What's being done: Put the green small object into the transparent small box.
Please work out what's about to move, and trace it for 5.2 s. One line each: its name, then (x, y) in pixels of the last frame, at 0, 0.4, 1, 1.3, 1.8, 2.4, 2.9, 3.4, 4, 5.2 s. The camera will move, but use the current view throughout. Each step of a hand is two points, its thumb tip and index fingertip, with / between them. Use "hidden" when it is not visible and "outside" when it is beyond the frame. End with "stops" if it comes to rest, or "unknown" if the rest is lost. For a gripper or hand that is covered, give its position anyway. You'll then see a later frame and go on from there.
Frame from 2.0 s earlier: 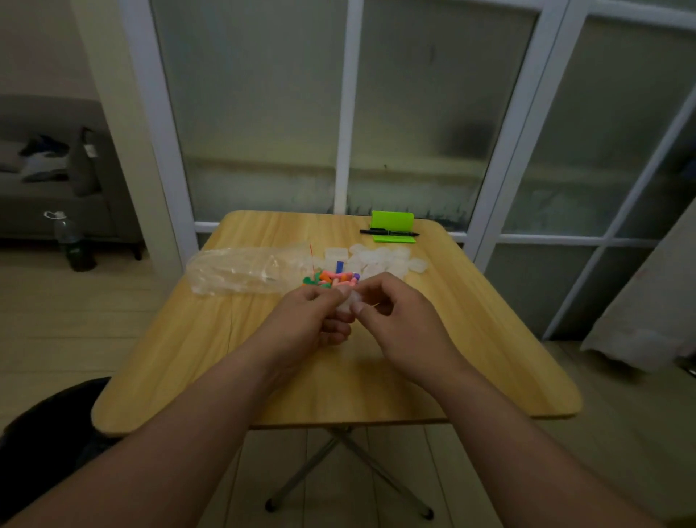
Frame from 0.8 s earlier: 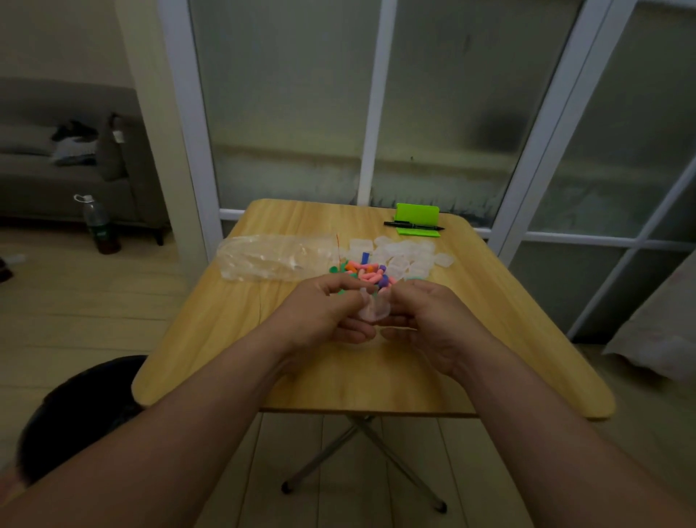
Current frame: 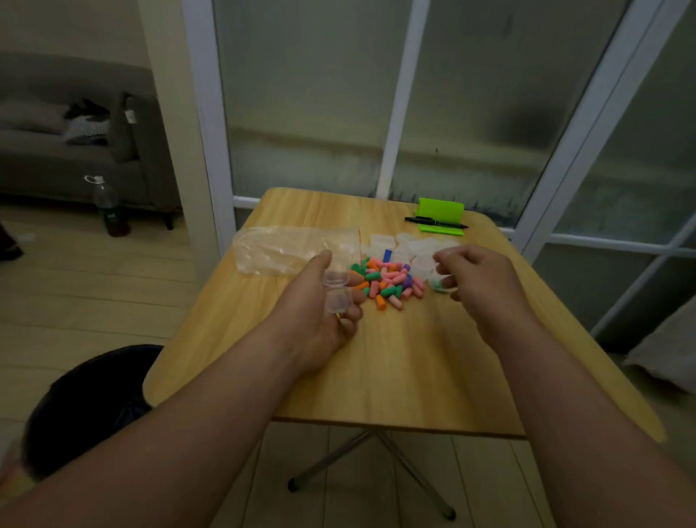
small transparent hinged box: (338, 298) (345, 293) (348, 294) (351, 298) (340, 295) (329, 284) (332, 288) (339, 287) (349, 296) (377, 303)
green earplug: (388, 291) (388, 291) (397, 290) (351, 285) (340, 303) (328, 290) (330, 294) (337, 295) (348, 304) (373, 308)
green earplug: (373, 277) (373, 277) (373, 277) (373, 277) (373, 277) (373, 277) (366, 277) (381, 258) (349, 294) hidden
left hand: (333, 254)/(368, 285) (342, 253)/(373, 276) (346, 254)/(376, 278) (347, 256)/(383, 276) (337, 253)/(374, 277) (322, 243)/(351, 266) (327, 247)/(354, 269) (334, 247)/(365, 271) (350, 254)/(379, 273) (386, 299)/(401, 284)
right hand: (445, 251)/(435, 254) (397, 289)/(393, 277) (398, 272)/(396, 273) (364, 285)/(362, 286) (365, 278)/(359, 281) (378, 269)/(375, 265) (369, 269)/(375, 285) (382, 261)/(383, 264) (360, 290)/(365, 286) (370, 316)/(374, 265)

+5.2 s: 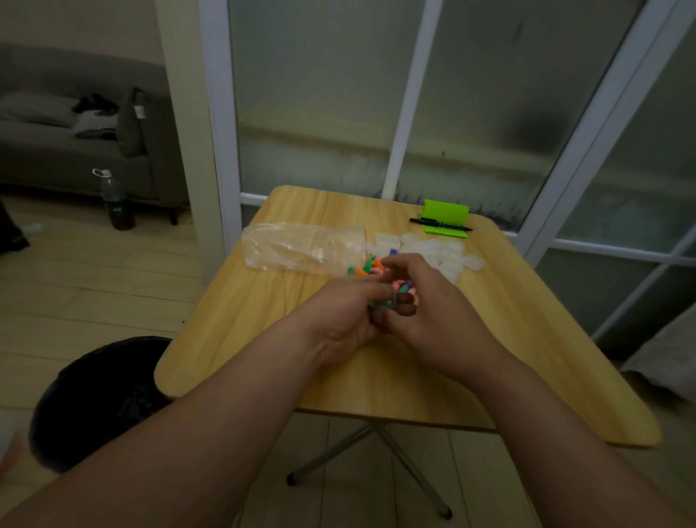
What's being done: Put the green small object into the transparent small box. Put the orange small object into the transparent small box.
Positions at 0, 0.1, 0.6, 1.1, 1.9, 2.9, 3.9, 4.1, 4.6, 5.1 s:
small transparent hinged box: (384, 300) (393, 305) (435, 314) (484, 293) (460, 287) hidden hidden hidden hidden (463, 288)
small transparent hinged box: hidden hidden hidden hidden hidden (411, 235) (401, 280) (400, 286) (407, 302) (413, 328)
green earplug: (380, 305) (389, 312) (440, 303) (484, 296) (459, 290) hidden hidden hidden hidden (463, 290)
green earplug: hidden hidden hidden (483, 291) hidden hidden hidden hidden hidden (463, 286)
left hand: (393, 297)/(407, 283) (400, 304)/(411, 289) (439, 319)/(460, 304) (383, 265)/(393, 261) (373, 240)/(382, 238) (374, 238)/(383, 240) (398, 270)/(399, 277) (397, 274)/(406, 290) (411, 302)/(418, 280) (422, 330)/(419, 316)
right hand: (377, 313)/(382, 264) (386, 320)/(391, 278) (428, 320)/(433, 304) (479, 297)/(491, 285) (464, 273)/(473, 264) (402, 248)/(408, 222) (414, 272)/(405, 264) (412, 280)/(399, 264) (412, 284)/(412, 292) (412, 320)/(416, 324)

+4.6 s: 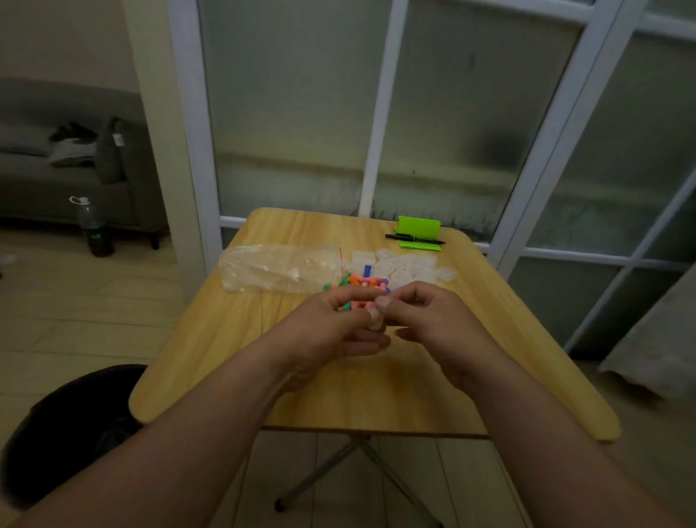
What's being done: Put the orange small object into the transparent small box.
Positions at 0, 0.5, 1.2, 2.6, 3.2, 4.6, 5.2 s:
small transparent hinged box: (376, 316) (384, 341) (381, 349) (288, 304) (336, 312) (308, 308) (339, 319)
orange earplug: hidden (336, 291) (336, 291) (340, 286) (336, 305) (307, 315) (338, 324)
left hand: (379, 316)/(385, 294) (390, 342)/(388, 329) (382, 368)/(396, 342) (273, 274)/(305, 283) (324, 279)/(353, 290) (296, 276)/(327, 284) (328, 283)/(362, 292)
right hand: (380, 298)/(381, 306) (381, 333)/(387, 336) (389, 319)/(380, 320) (345, 285)/(350, 290) (345, 310)/(351, 309) (349, 317)/(352, 320) (345, 310)/(346, 307)

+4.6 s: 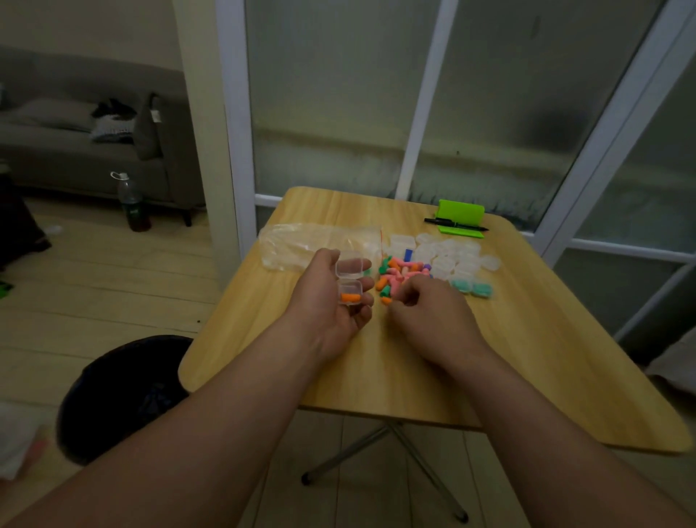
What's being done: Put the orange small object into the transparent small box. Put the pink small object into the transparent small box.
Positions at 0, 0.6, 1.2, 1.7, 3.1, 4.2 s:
small transparent hinged box: (350, 291) (383, 303) (385, 301) (381, 300) (513, 300) (505, 291)
orange earplug: (350, 297) (381, 309) (385, 309) (382, 304) (514, 302) (505, 294)
orange earplug: (387, 300) (384, 291) (383, 300) (383, 299) (514, 298) (505, 289)
left hand: (341, 257)/(372, 267) (374, 266)/(408, 277) (381, 267)/(414, 277) (388, 286)/(417, 283) (438, 277)/(451, 277) (431, 254)/(437, 253)
right hand: (393, 302)/(396, 305) (393, 294)/(395, 291) (403, 288)/(401, 286) (382, 306)/(381, 290) (507, 299)/(520, 289) (502, 268)/(507, 251)

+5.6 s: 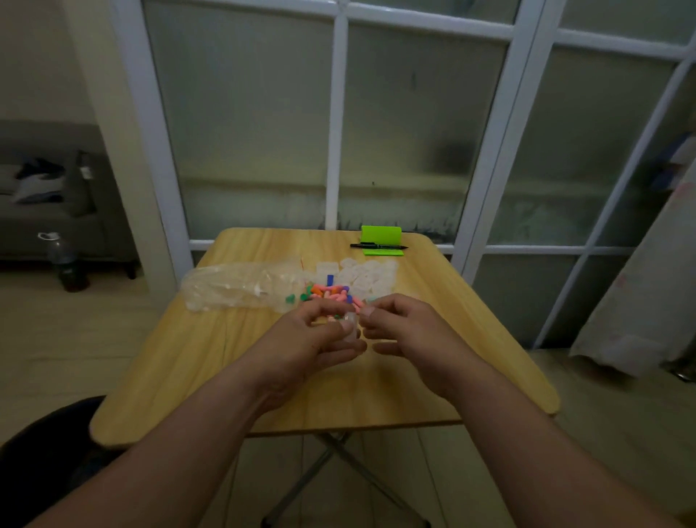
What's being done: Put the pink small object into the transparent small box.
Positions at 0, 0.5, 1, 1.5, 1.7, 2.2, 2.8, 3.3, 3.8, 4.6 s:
small transparent hinged box: (351, 324) (346, 341) (344, 352) (340, 365) (325, 366) (306, 335) (314, 330) (322, 337) (313, 335) (307, 332)
pink earplug: hidden (358, 302) (358, 302) (358, 302) (358, 302) (358, 302) (363, 306) (315, 334) (308, 342) (302, 337)
left hand: (353, 324)/(354, 314) (347, 345)/(352, 327) (335, 351)/(346, 335) (342, 386)/(356, 364) (336, 337)/(352, 350) (295, 299)/(323, 309) (307, 298)/(332, 309) (312, 301)/(344, 307) (303, 301)/(336, 311) (293, 299)/(323, 310)
right hand: (362, 312)/(362, 313) (344, 332)/(350, 337) (348, 347)/(351, 346) (341, 331)/(331, 330) (333, 323)/(324, 326) (360, 307)/(363, 307) (371, 310)/(371, 309) (317, 335)/(316, 329) (333, 318)/(325, 313) (360, 297)/(366, 302)

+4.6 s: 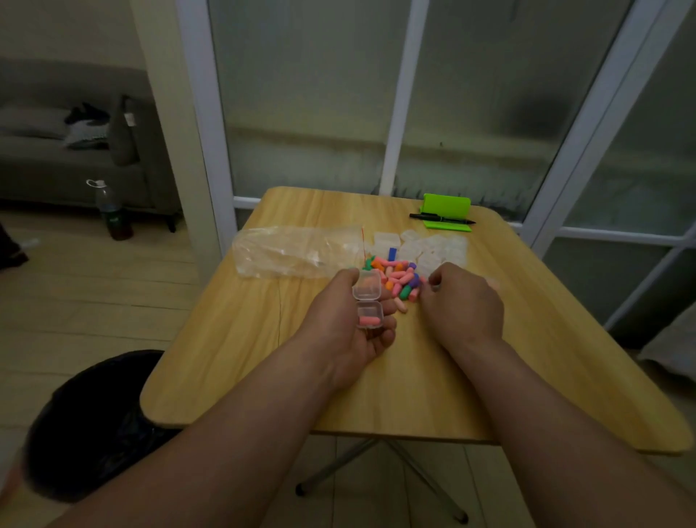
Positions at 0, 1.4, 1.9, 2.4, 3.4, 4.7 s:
small transparent hinged box: (370, 312) (389, 320) (368, 314) (399, 322) (520, 288) (514, 294)
pink earplug: (370, 320) (390, 330) hidden hidden (522, 291) hidden
pink earplug: (424, 283) (388, 317) hidden hidden (520, 284) hidden
left hand: (361, 275)/(395, 291) (388, 277)/(421, 286) (371, 270)/(407, 291) (409, 317)/(428, 300) (444, 283)/(452, 285) (390, 237)/(405, 245)
right hand: (430, 277)/(435, 283) (399, 310)/(396, 310) (373, 318)/(374, 310) (391, 328)/(401, 265) (520, 284)/(530, 284) (451, 254)/(451, 229)

